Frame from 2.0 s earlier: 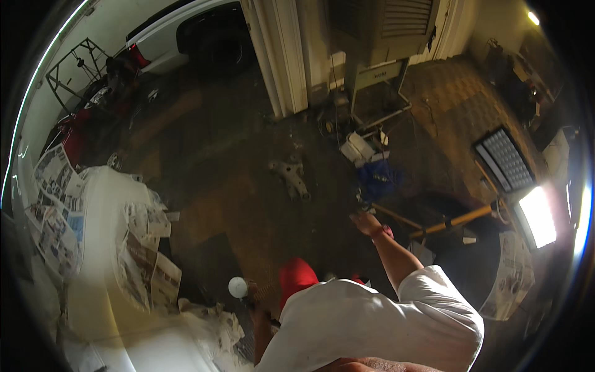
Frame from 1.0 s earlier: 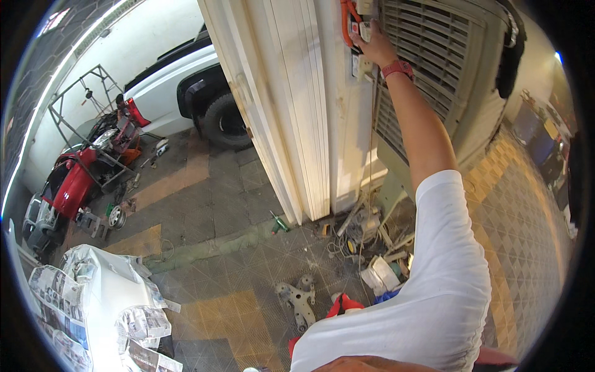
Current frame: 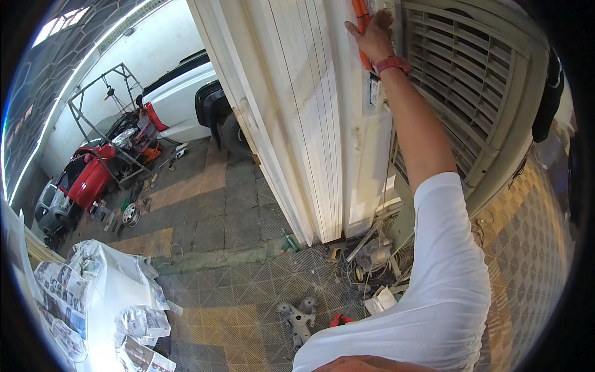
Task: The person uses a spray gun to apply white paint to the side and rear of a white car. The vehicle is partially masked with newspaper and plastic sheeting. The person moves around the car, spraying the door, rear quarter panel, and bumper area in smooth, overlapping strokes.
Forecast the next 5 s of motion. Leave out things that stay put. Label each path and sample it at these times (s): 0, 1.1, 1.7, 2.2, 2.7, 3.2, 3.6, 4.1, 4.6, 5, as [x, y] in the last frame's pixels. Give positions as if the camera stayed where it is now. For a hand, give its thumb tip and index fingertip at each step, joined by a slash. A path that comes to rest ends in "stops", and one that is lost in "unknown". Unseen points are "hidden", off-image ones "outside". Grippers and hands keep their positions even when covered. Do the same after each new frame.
left hand: [259, 328]/[259, 331] outside outside outside unknown
right hand: [345, 22]/[382, 9] [304, 59]/[320, 30] [297, 354]/[291, 343] outside unknown

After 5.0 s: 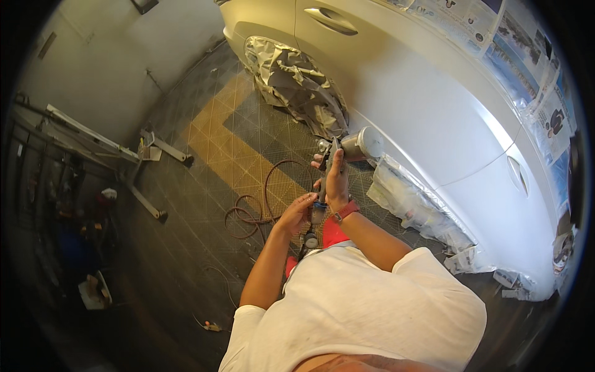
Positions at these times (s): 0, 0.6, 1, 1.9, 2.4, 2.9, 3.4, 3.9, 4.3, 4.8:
metal spray gun with paint cup: [338, 153] [326, 85] [347, 66] [323, 12] [326, 13] [346, 28] [316, 21] [333, 25] [349, 44] [292, 53]
red air hose: [297, 262] [250, 152] [253, 98] [238, 87] [242, 89] [242, 91] [242, 145] [250, 128] [258, 126] [249, 134]
left hand: [315, 194]/[321, 197] [294, 114]/[297, 120] [310, 88]/[310, 91] [303, 37]/[307, 41] [305, 36]/[307, 41] [281, 91]/[279, 113] [225, 130]/[223, 138] [221, 127]/[220, 133] [224, 128]/[222, 136] [215, 143]/[208, 150]
right hand: [344, 150]/[325, 152] [329, 79]/[313, 83] [347, 60]/[334, 62] outside/[325, 14] [330, 1]/[328, 15] [347, 13]/[348, 28] [319, 13]/[318, 21] [340, 11]/[336, 22] [357, 28]/[353, 39] [288, 50]/[296, 52]

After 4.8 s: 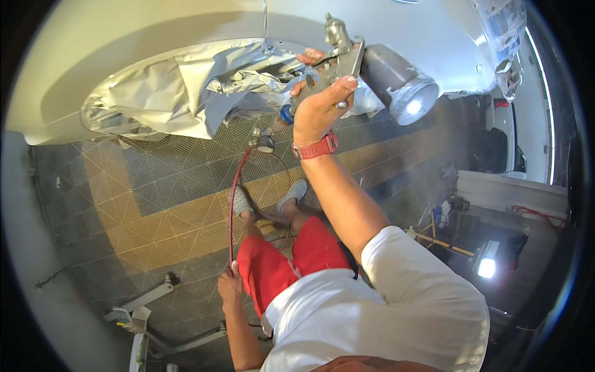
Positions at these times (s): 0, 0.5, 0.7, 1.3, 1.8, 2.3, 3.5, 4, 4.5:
metal spray gun with paint cup: [351, 73] [385, 52] [401, 59] [436, 127] [452, 214] [485, 222] [472, 148] [438, 135] [418, 117]
red air hose: [232, 205] [252, 184] [250, 180] [245, 236] [288, 205] [352, 202] [396, 191] [384, 225] [379, 203]
left hand: [234, 263]/[232, 274] [251, 239]/[246, 251] [250, 236]/[246, 246] [235, 274]/[230, 283] [261, 231]/[244, 236] [293, 229]/[280, 229] [406, 219]/[406, 226] [405, 244]/[408, 245] [408, 224]/[409, 228]
right hand: [356, 75]/[322, 56] [402, 59]/[372, 30] [417, 65]/[394, 45] [443, 140]/[422, 110] [461, 214]/[451, 204] [492, 223]/[486, 212] [474, 145]/[468, 142] [439, 137]/[431, 135] [422, 117]/[413, 116]

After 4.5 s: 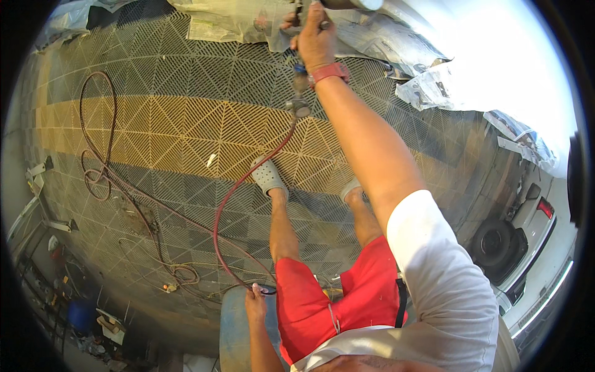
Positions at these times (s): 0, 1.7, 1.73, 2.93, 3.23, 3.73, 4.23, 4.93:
metal spray gun with paint cup: [313, 14] [442, 86] [429, 78] [463, 101] [486, 133] [498, 138] [419, 63] [407, 24]
red air hose: [220, 212] [321, 186] [312, 185] [337, 194] [340, 206] [336, 187] [261, 217] [247, 221]
left hand: [254, 284]/[259, 290] [406, 99]/[405, 101] [399, 97]/[399, 98] [345, 194]/[329, 190] [308, 232]/[298, 233] [300, 247]/[294, 251] [246, 289]/[246, 294] [241, 293]/[241, 297]
right hand: [317, 7]/[298, 14] [447, 86]/[431, 82] [438, 79]/[421, 76] [469, 103]/[454, 96] [491, 133]/[479, 125] [502, 136]/[492, 129] [413, 63]/[402, 61] [406, 23]/[384, 26]

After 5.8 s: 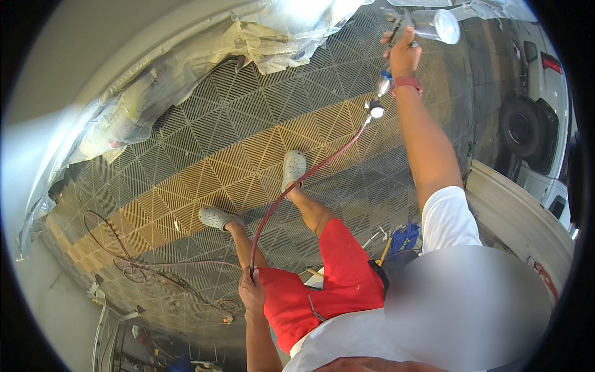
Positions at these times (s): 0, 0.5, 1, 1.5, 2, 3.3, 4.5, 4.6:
metal spray gun with paint cup: [409, 30] [310, 41] [114, 150] [103, 150] [295, 45] [137, 102] [289, 21] [366, 19]
red air hose: [274, 206] [230, 213] [193, 245] [197, 243] [241, 212] [209, 255] [241, 237] [253, 229]
left hand: [255, 271]/[252, 269] [235, 281]/[234, 284] [213, 300]/[215, 302] [211, 294]/[212, 295] [235, 267]/[231, 263] [213, 310]/[213, 311] [235, 297]/[232, 294] [241, 289]/[238, 285]
right hand: [408, 27]/[391, 30] [302, 46]/[290, 48] [110, 166]/[106, 144] [101, 166]/[95, 147] [287, 58]/[279, 54] [129, 118]/[137, 116] [282, 37]/[268, 55] [359, 28]/[339, 40]

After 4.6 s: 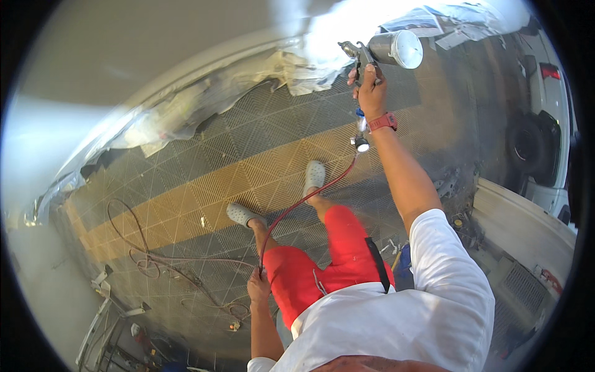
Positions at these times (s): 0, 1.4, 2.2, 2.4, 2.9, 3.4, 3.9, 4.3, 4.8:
metal spray gun with paint cup: [370, 58] [153, 123] [211, 75] [319, 48] [449, 48] [445, 46] [177, 91] [91, 145] [138, 83]
red air hose: [281, 219] [223, 261] [240, 248] [259, 232] [303, 202] [277, 197] [234, 252] [215, 261] [230, 250]
left hand: [265, 271]/[261, 268] [227, 311]/[228, 312] [235, 297]/[233, 299] [245, 285]/[242, 286] [272, 259]/[265, 254] [258, 269]/[255, 268] [235, 305]/[237, 306] [230, 315]/[232, 314] [233, 305]/[234, 304]
right hand: [366, 64]/[354, 72] [144, 136]/[151, 134] [203, 86]/[208, 93] [310, 57]/[300, 66] [448, 49]/[432, 52] [448, 43]/[424, 46] [165, 106]/[172, 110] [85, 160]/[94, 152] [127, 97]/[140, 101]

